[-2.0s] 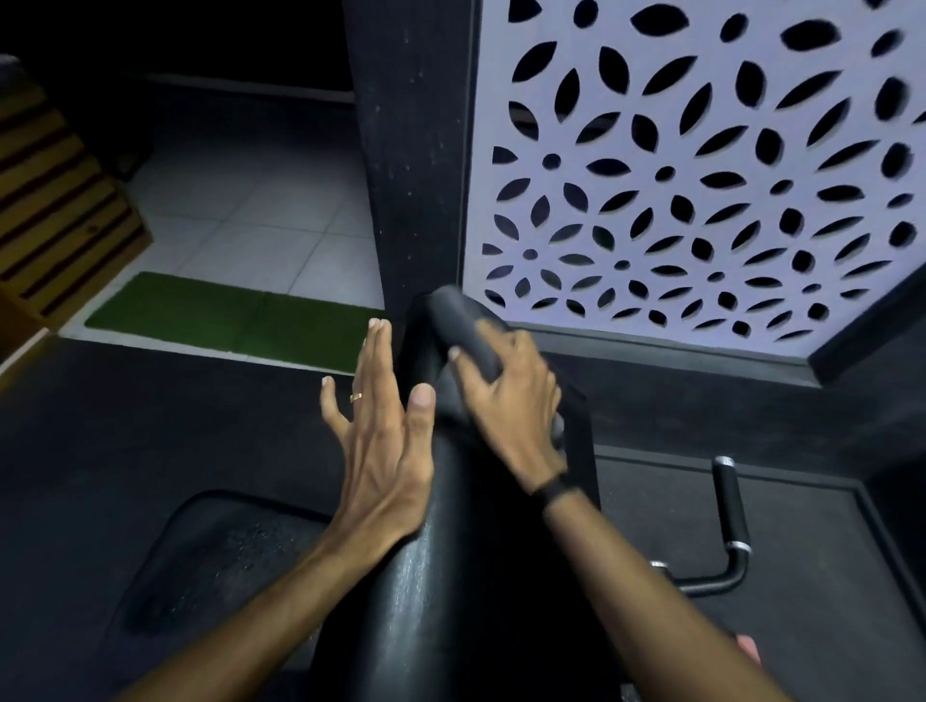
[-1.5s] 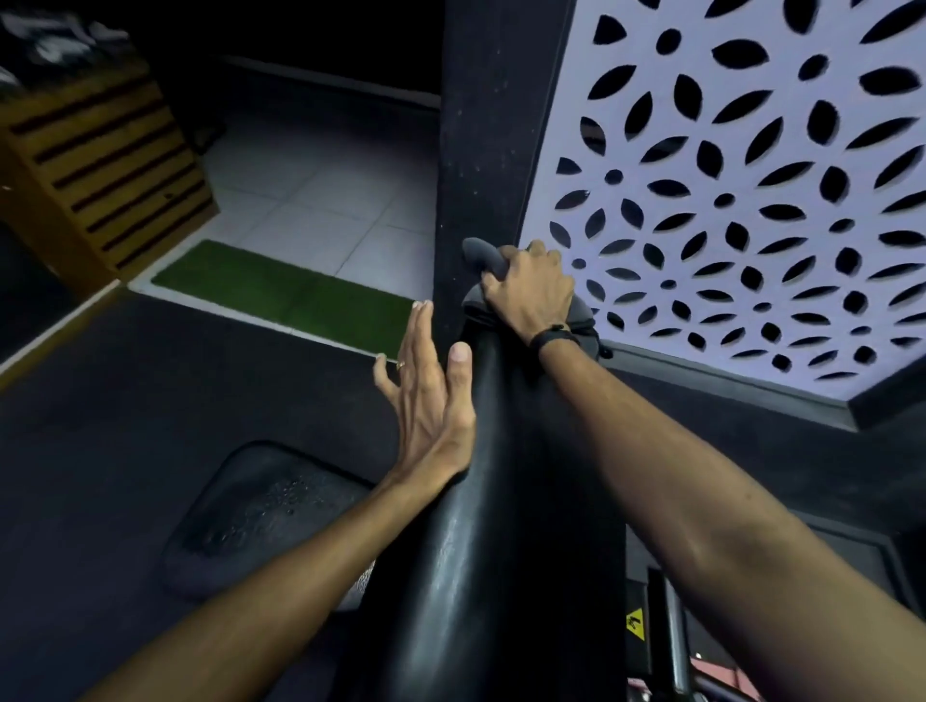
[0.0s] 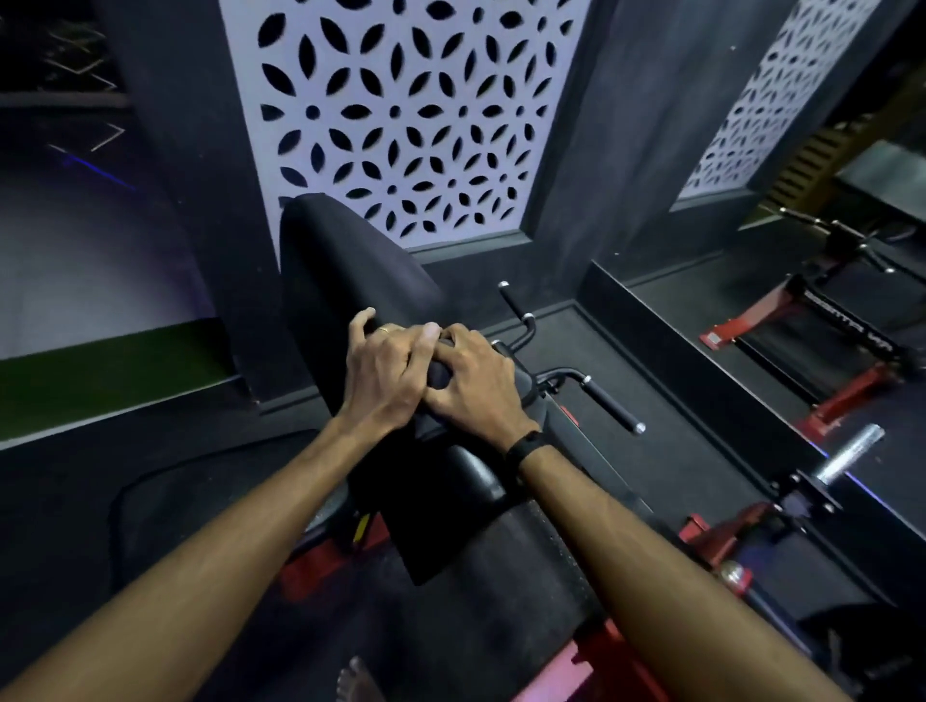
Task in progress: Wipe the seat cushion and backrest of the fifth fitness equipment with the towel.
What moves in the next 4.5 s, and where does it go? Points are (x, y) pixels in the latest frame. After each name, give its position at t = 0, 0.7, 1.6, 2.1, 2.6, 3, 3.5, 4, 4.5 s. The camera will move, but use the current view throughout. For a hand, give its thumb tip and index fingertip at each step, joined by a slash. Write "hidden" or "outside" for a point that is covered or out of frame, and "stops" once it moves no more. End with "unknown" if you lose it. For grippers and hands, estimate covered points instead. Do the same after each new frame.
grey and green towel: (441, 384) (509, 445) (521, 474) (480, 401) (439, 375) (400, 346) (408, 354) (406, 351) (468, 471)
left hand: (425, 324)/(438, 344) (421, 389)/(421, 333) (339, 329)/(376, 300) (365, 279)/(377, 279) (349, 265)/(377, 273) (341, 284)/(376, 274) (354, 288)/(378, 274) (354, 279)/(371, 265) (362, 286)/(386, 271)
right hand: (411, 375)/(418, 349) (485, 412)/(515, 411) (503, 424)/(535, 444) (464, 341)/(486, 364) (435, 305)/(463, 329) (395, 284)/(431, 317) (408, 297)/(431, 323) (402, 296)/(429, 322) (465, 411)/(502, 433)

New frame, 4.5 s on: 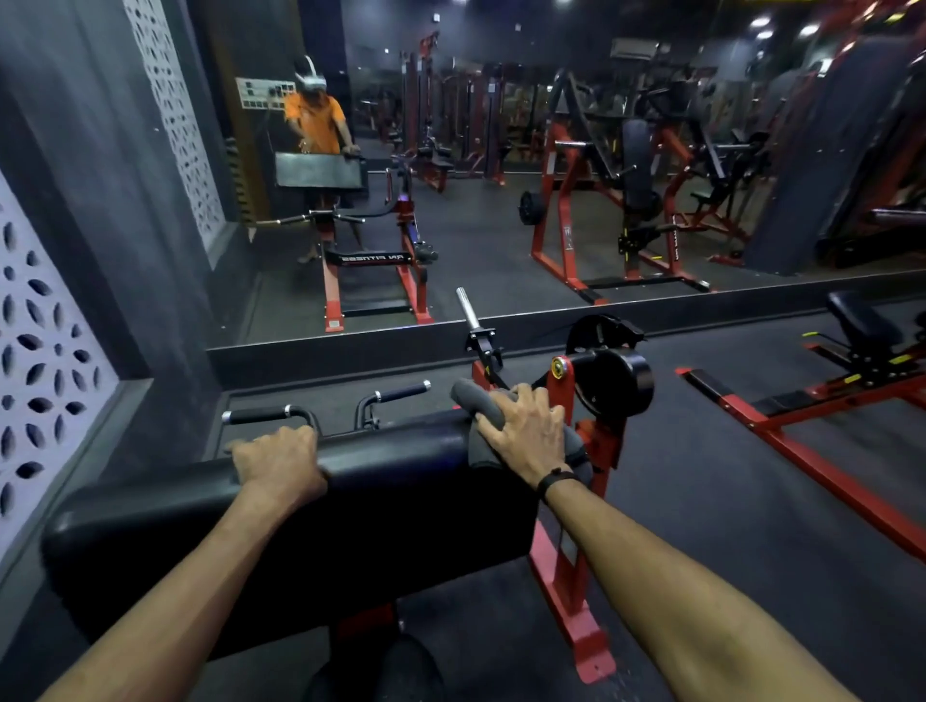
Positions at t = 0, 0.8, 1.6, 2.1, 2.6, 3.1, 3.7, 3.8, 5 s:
grey and green towel: (518, 434) (532, 452) (476, 433) (480, 421) (518, 416) (475, 444) (236, 483) (207, 484) (165, 516)
left hand: (309, 467)/(299, 441) (490, 403)/(456, 392) (490, 386)/(452, 376) (478, 379)/(440, 370) (483, 397)/(450, 388) (374, 503)/(330, 487) (114, 571)/(63, 553) (77, 573)/(24, 560) outside/(45, 487)
right hand: (480, 418)/(496, 407) (518, 392)/(517, 399) (462, 401)/(464, 406) (461, 403)/(459, 403) (502, 393)/(496, 395) (445, 457)/(443, 433) (180, 530)/(163, 487) (139, 542)/(127, 498) (75, 507)/(120, 496)

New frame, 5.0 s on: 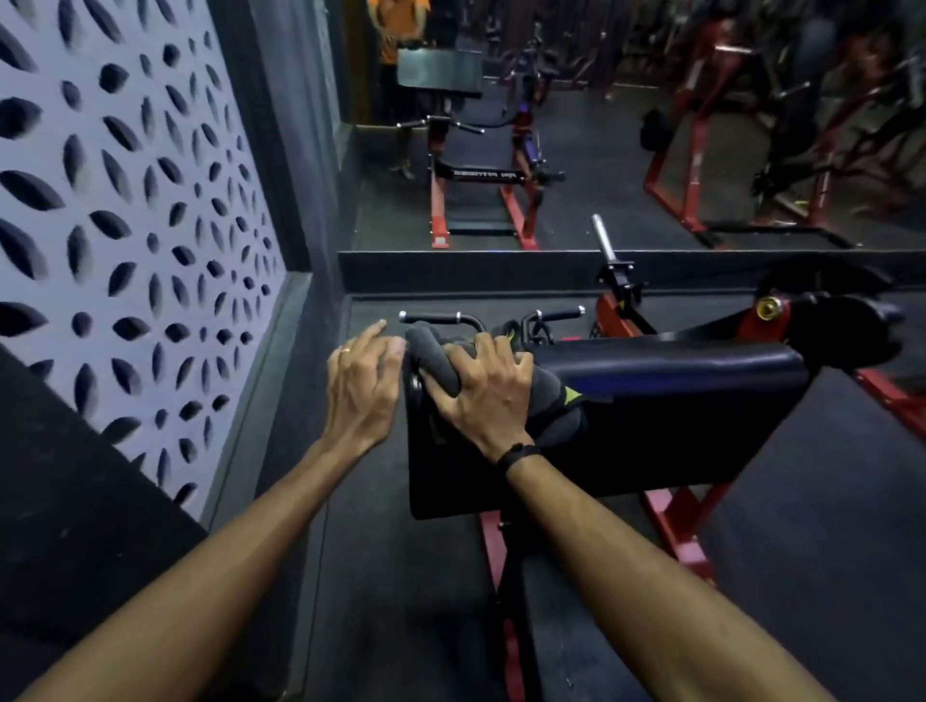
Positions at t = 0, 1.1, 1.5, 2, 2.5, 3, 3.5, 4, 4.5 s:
grey and green towel: (499, 388) (452, 513) (542, 432) (489, 436) (519, 511) (645, 440) (578, 438) (567, 502) (717, 440)
left hand: (393, 342)/(405, 347) (509, 373)/(540, 371) (504, 373)/(540, 359) (512, 387)/(538, 372) (629, 362)/(629, 360) (634, 360)/(657, 352) (634, 376)/(656, 364) (678, 370)/(704, 345) (683, 370)/(712, 349)
right hand: (432, 368)/(457, 365) (467, 504)/(483, 512) (548, 422)/(579, 435) (493, 422)/(526, 434) (536, 500)/(540, 517) (663, 425)/(679, 440) (581, 418)/(602, 426) (591, 494)/(585, 508) (741, 431)/(742, 447)

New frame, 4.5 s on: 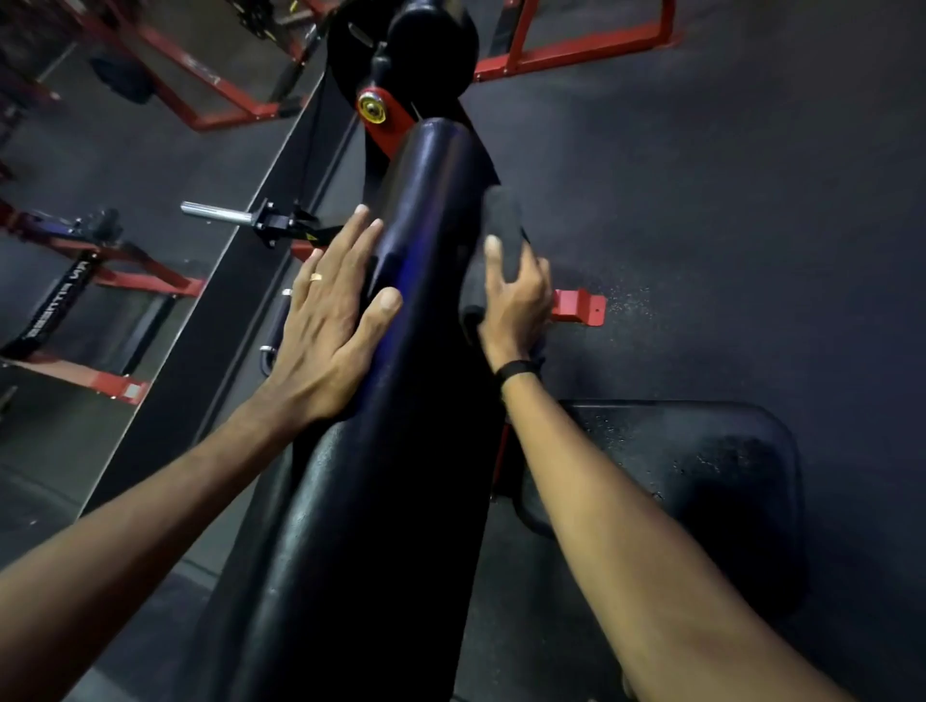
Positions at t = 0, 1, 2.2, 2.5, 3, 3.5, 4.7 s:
grey and green towel: (495, 268) (519, 356) (482, 147) (528, 224) (528, 303) (507, 400) (485, 495)
left hand: (388, 287)/(377, 223) (410, 212)/(408, 187) (428, 226)/(407, 174) (427, 249)/(412, 184) (432, 251)/(417, 191) (431, 259)/(422, 202) (320, 521)/(294, 437)
right hand: (496, 240)/(512, 244) (524, 334)/(528, 353) (476, 117)/(495, 123) (525, 197)/(528, 215) (531, 230)/(544, 238) (496, 382)/(529, 365) (484, 477)/(511, 440)

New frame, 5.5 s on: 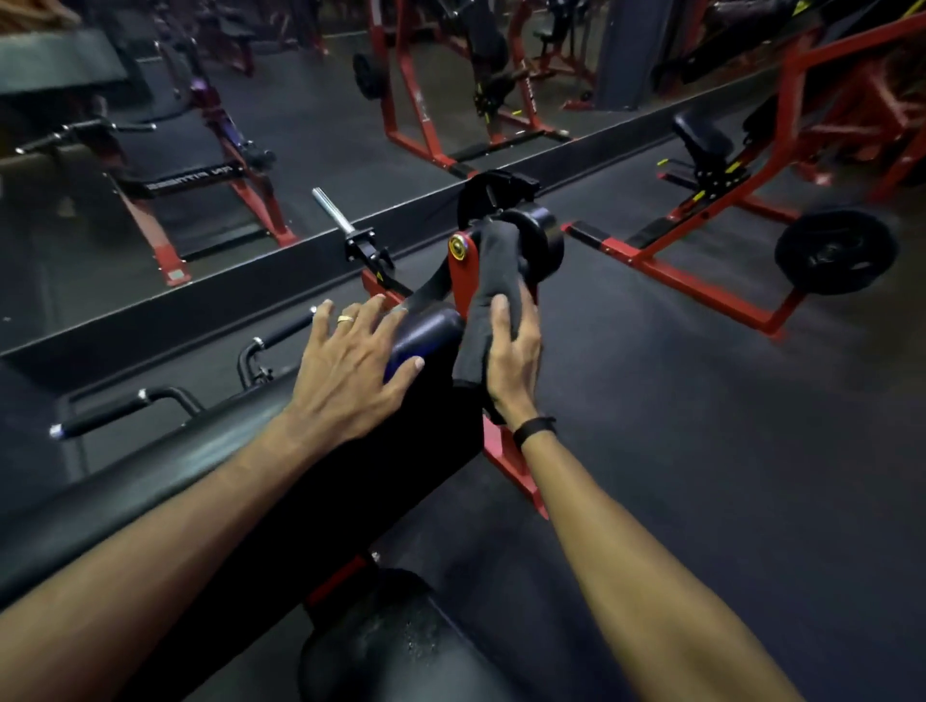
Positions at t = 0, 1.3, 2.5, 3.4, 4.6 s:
grey and green towel: (489, 311) (453, 328) outside outside outside
left hand: (417, 358)/(394, 317) (369, 345)/(349, 312) outside outside outside
right hand: (501, 295)/(513, 274) (359, 332)/(372, 322) outside outside outside

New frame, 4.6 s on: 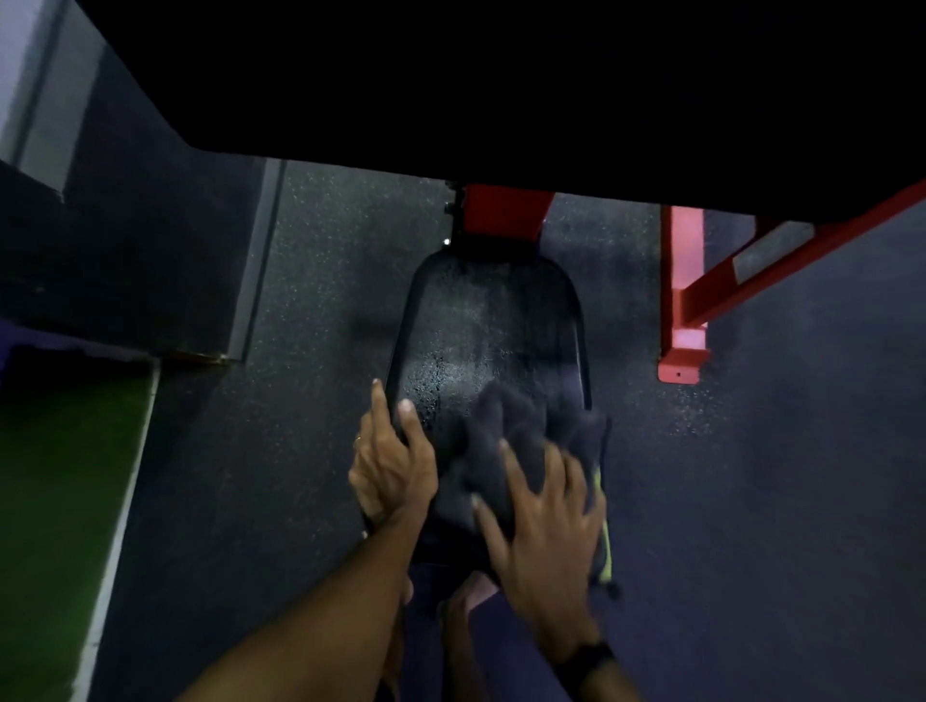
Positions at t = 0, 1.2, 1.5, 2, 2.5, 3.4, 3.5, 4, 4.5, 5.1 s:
grey and green towel: (521, 463) (543, 415) (548, 428) (521, 481) (487, 322) (437, 472) (441, 511) (553, 445) (547, 374) (482, 319)
left hand: (408, 400)/(376, 380) (412, 399)/(377, 385) (410, 400)/(376, 386) (405, 399)/(377, 386) (400, 398)/(365, 377) (277, 389)/(263, 365) (300, 378)/(293, 354) (374, 401)/(370, 403) (353, 412)/(329, 397) (350, 413)/(329, 400)
right hand: (476, 498)/(506, 450) (524, 391)/(568, 348) (530, 377)/(583, 342) (488, 499)/(517, 443) (437, 341)/(454, 292) (359, 515)/(359, 456) (374, 567)/(363, 503) (540, 387)/(576, 355) (517, 328)/(547, 299) (424, 314)/(446, 277)

